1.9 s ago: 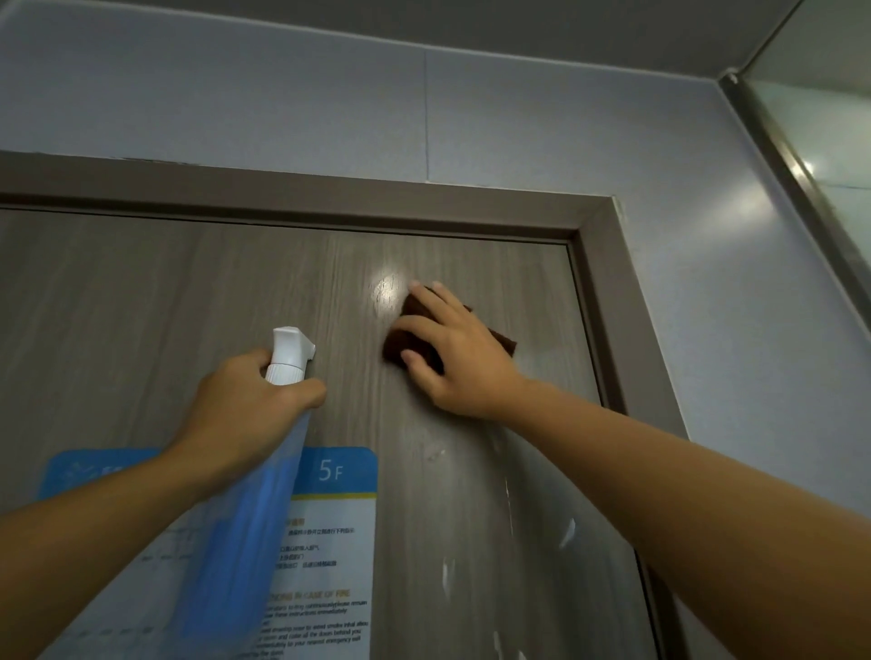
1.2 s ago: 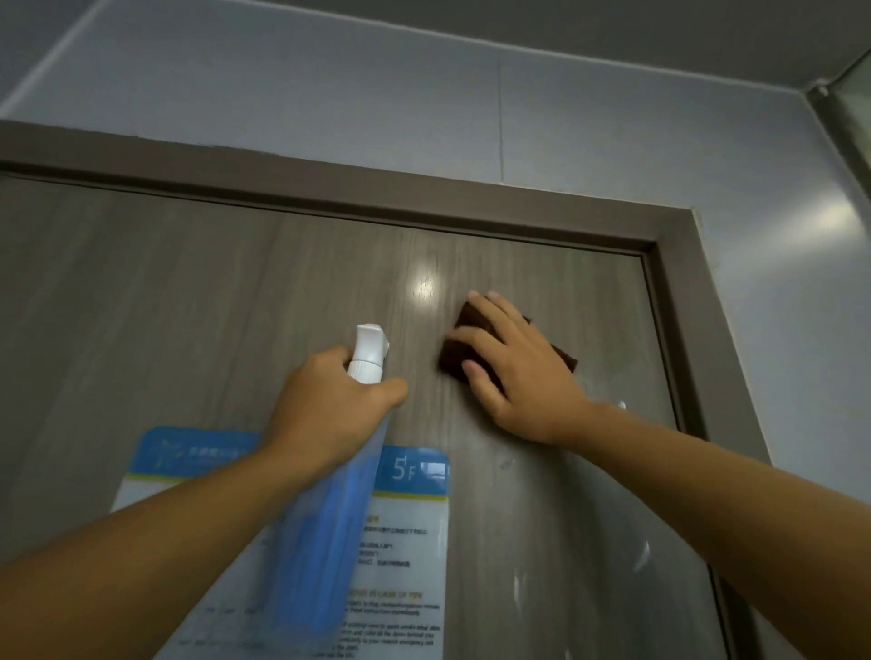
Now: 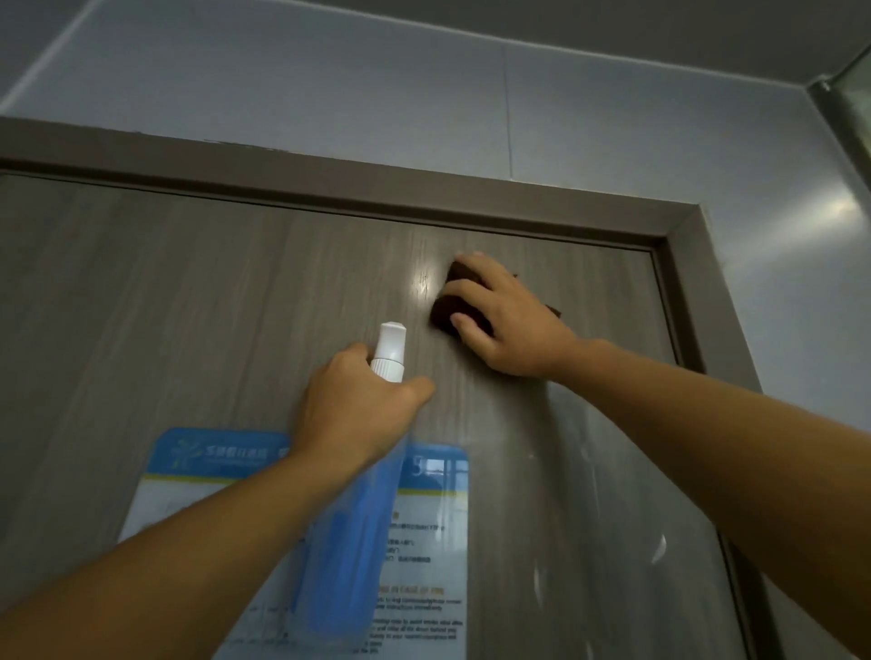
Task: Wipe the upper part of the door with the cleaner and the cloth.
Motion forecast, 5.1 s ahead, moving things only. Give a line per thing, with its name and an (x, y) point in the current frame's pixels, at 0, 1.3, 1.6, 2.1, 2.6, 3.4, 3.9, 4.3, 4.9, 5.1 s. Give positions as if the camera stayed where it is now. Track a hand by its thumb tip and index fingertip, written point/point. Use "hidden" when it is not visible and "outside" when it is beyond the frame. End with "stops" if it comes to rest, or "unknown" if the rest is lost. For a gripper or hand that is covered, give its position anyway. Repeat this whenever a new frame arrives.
spray bottle with blue cleaner: (357, 497) (355, 492) (351, 492) (384, 487) (382, 486) (384, 489) (385, 496) stops
dark brown cloth: (483, 308) (590, 344) (605, 316) (609, 422) (598, 448) (587, 378) (620, 369) (578, 429) (605, 318) (590, 370)
left hand: (420, 385)/(390, 386) (410, 387)/(388, 391) (413, 387)/(392, 390) (431, 384)/(412, 393) (429, 384)/(411, 394) (430, 388)/(406, 395) (428, 391)/(407, 398) stops
right hand: (455, 322)/(446, 297) (559, 348)/(550, 321) (581, 318)/(576, 294) (580, 431)/(569, 392) (564, 474)/(545, 432) (548, 372)/(547, 343) (586, 372)/(582, 341) (542, 459)/(525, 416) (565, 305)/(573, 287) (551, 382)/(541, 349)

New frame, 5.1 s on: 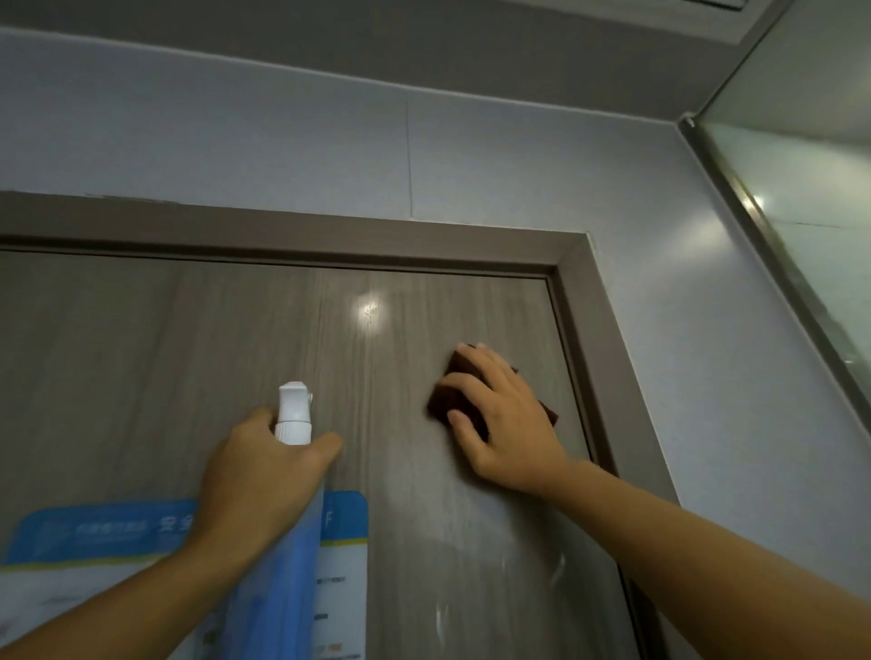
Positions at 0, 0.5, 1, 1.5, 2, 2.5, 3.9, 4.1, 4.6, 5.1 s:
spray bottle with blue cleaner: (280, 555) (278, 564) (280, 564) (268, 565) (103, 604) (49, 604) (57, 606) (51, 611) (58, 610) (33, 635)
dark brown cloth: (485, 400) (478, 311) (478, 329) (413, 341) (355, 353) (393, 378) (298, 320) (272, 388) (297, 312) (221, 444)
left hand: (325, 442)/(301, 452) (329, 440)/(301, 444) (329, 438)/(300, 446) (317, 434)/(286, 443) (179, 469)/(147, 479) (114, 478)/(122, 476) (115, 473)/(123, 475) (111, 473)/(121, 475) (114, 478)/(121, 479) (67, 491)/(72, 501)
right hand: (448, 415)/(440, 383) (450, 291)/(467, 280) (444, 317)/(459, 300) (379, 352)/(380, 324) (308, 358)/(316, 328) (352, 358)/(377, 341) (251, 311)/(273, 280) (239, 415)/(226, 373) (252, 302)/(274, 277) (180, 476)/(170, 443)

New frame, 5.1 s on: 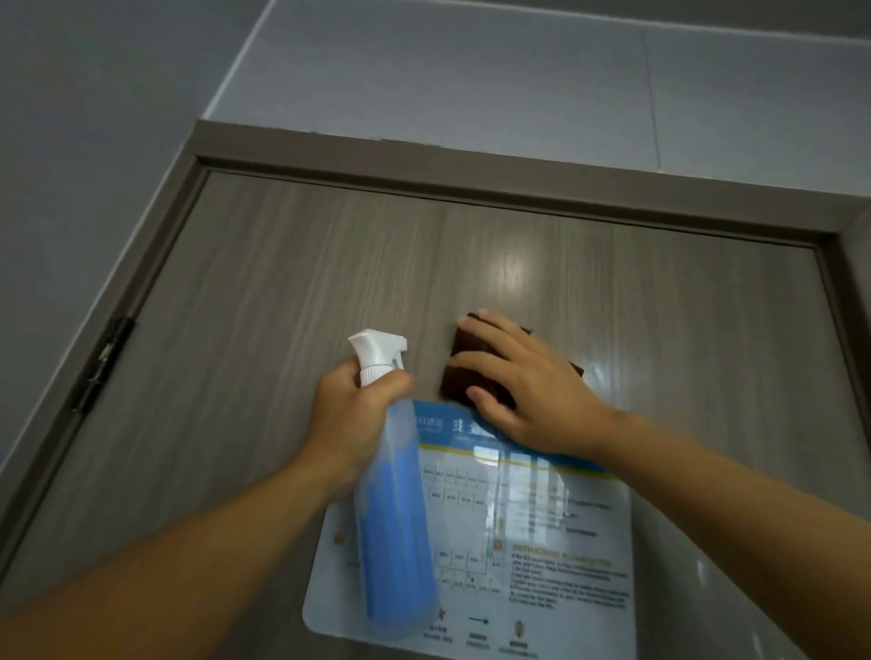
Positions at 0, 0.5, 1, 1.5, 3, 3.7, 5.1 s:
spray bottle with blue cleaner: (391, 483) (379, 495) (369, 493) (350, 501) (403, 471) (575, 506) (582, 504)
dark brown cloth: (501, 367) (465, 249) (474, 352) (459, 260) (648, 293) (758, 344) (795, 409)
left hand: (412, 381)/(396, 391) (396, 394)/(392, 396) (399, 393)/(385, 398) (391, 402)/(375, 404) (444, 377)/(429, 378) (610, 412)/(582, 411) (619, 414)/(588, 420)
right hand: (471, 388)/(455, 360) (427, 236)/(437, 221) (440, 371)/(429, 348) (421, 248)/(431, 233) (621, 269)/(632, 262) (722, 347)/(717, 318) (760, 415)/(757, 375)

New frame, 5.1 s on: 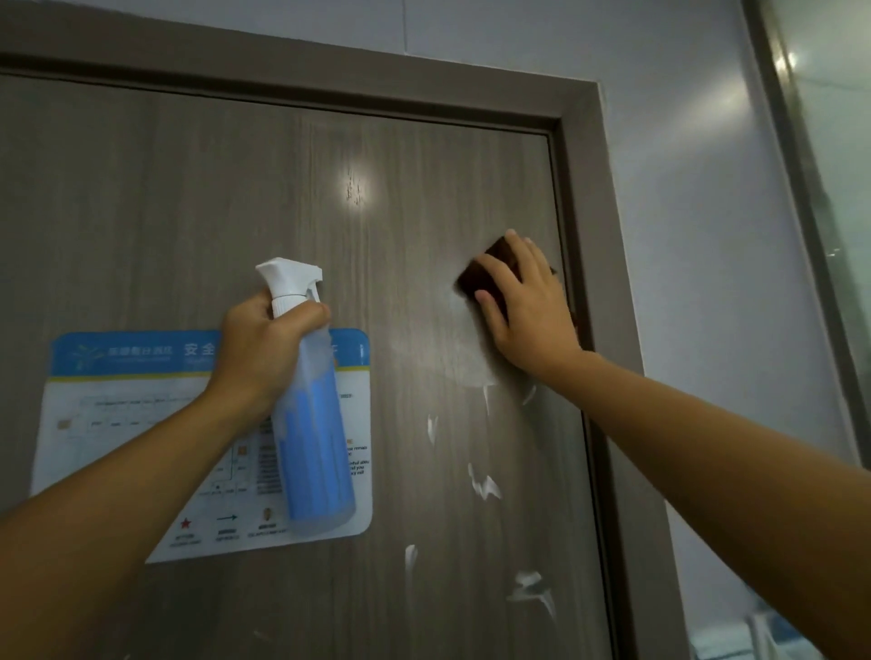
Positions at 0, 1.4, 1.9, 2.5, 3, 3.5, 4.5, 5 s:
spray bottle with blue cleaner: (306, 399) outside (387, 608) (317, 474) (326, 475) (327, 477) (327, 484) (331, 486)
dark brown cloth: (508, 283) (624, 423) (570, 416) (523, 476) (502, 413) (500, 374) (488, 466) (445, 377)
left hand: (329, 310)/(319, 321) (466, 572)/(434, 579) (418, 494)/(396, 500) (351, 387)/(348, 388) (358, 387)/(354, 390) (358, 388)/(352, 388) (356, 392)/(351, 389) (359, 394)/(351, 399)
right hand: (480, 292)/(484, 258) (631, 388)/(631, 362) (567, 385)/(569, 359) (489, 497)/(484, 444) (465, 425)/(465, 381) (467, 372)/(471, 336) (462, 499)/(437, 468) (404, 386)/(407, 347)

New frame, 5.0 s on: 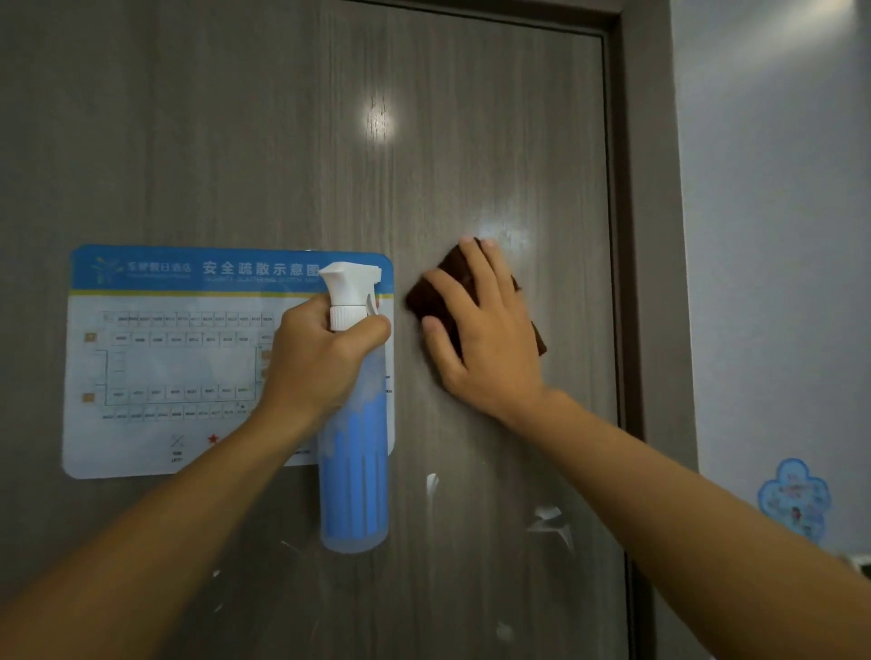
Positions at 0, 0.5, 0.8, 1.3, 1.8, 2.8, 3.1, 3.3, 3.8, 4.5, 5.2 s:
spray bottle with blue cleaner: (352, 408) (352, 410) (351, 409) (352, 407) (352, 409) (353, 408) (354, 409) (355, 407) (356, 403) outside outside
dark brown cloth: (472, 308) (526, 295) (461, 342) (543, 282) (563, 335) (455, 360) (539, 368) (566, 356) (568, 360) (588, 442) (590, 507)
left hand: (383, 317)/(374, 325) (384, 318)/(375, 326) (382, 318)/(373, 324) (381, 316)/(372, 319) (381, 320)/(372, 324) (380, 318)/(372, 329) (379, 318)/(369, 328) (380, 319)/(370, 331) (380, 322)/(365, 334) (532, 596)/(511, 594) (541, 631)/(530, 617)
right hand: (429, 315)/(433, 275) (487, 292)/(497, 258) (423, 371)/(411, 342) (513, 263)/(517, 242) (538, 335)/(539, 308) (410, 377)/(407, 346) (509, 379)/(506, 345) (537, 343)/(548, 314) (539, 360)/(547, 324) (560, 445)/(566, 405) (574, 499)/(572, 463)

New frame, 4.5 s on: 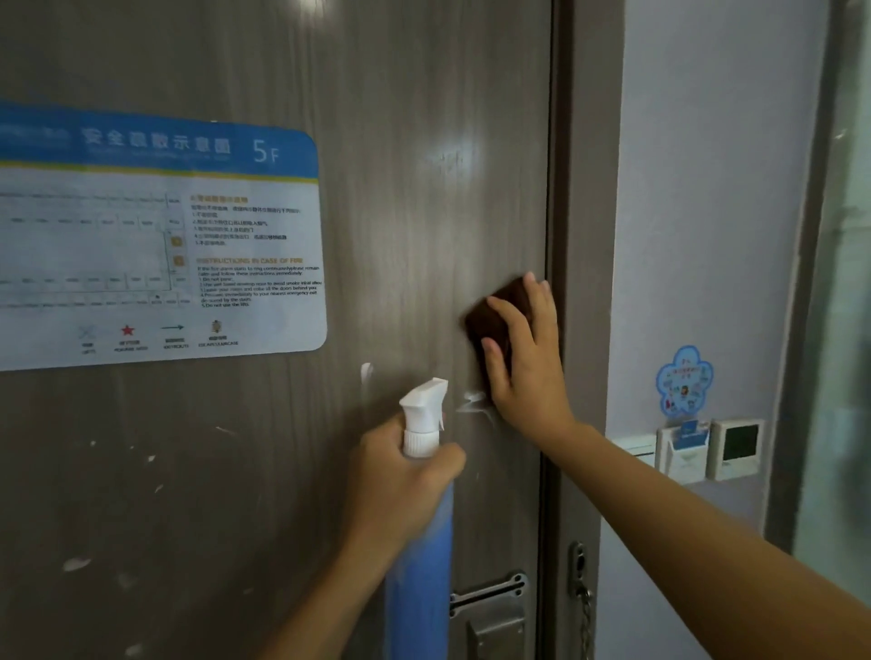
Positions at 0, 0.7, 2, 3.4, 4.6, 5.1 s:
spray bottle with blue cleaner: (421, 531) (430, 549) (336, 561) (336, 543) (332, 558) (296, 548)
dark brown cloth: (514, 332) (513, 389) (505, 366) (481, 328) (473, 265) (469, 307)
left hand: (452, 454)/(437, 458) (460, 482)/(452, 474) (372, 487)/(360, 477) (369, 462)/(352, 470) (361, 473)/(343, 486) (324, 467)/(312, 470)
right hand: (489, 336)/(496, 299) (500, 383)/(501, 353) (479, 350)/(501, 315) (451, 319)/(466, 281) (442, 255)/(459, 218) (439, 301)/(456, 258)

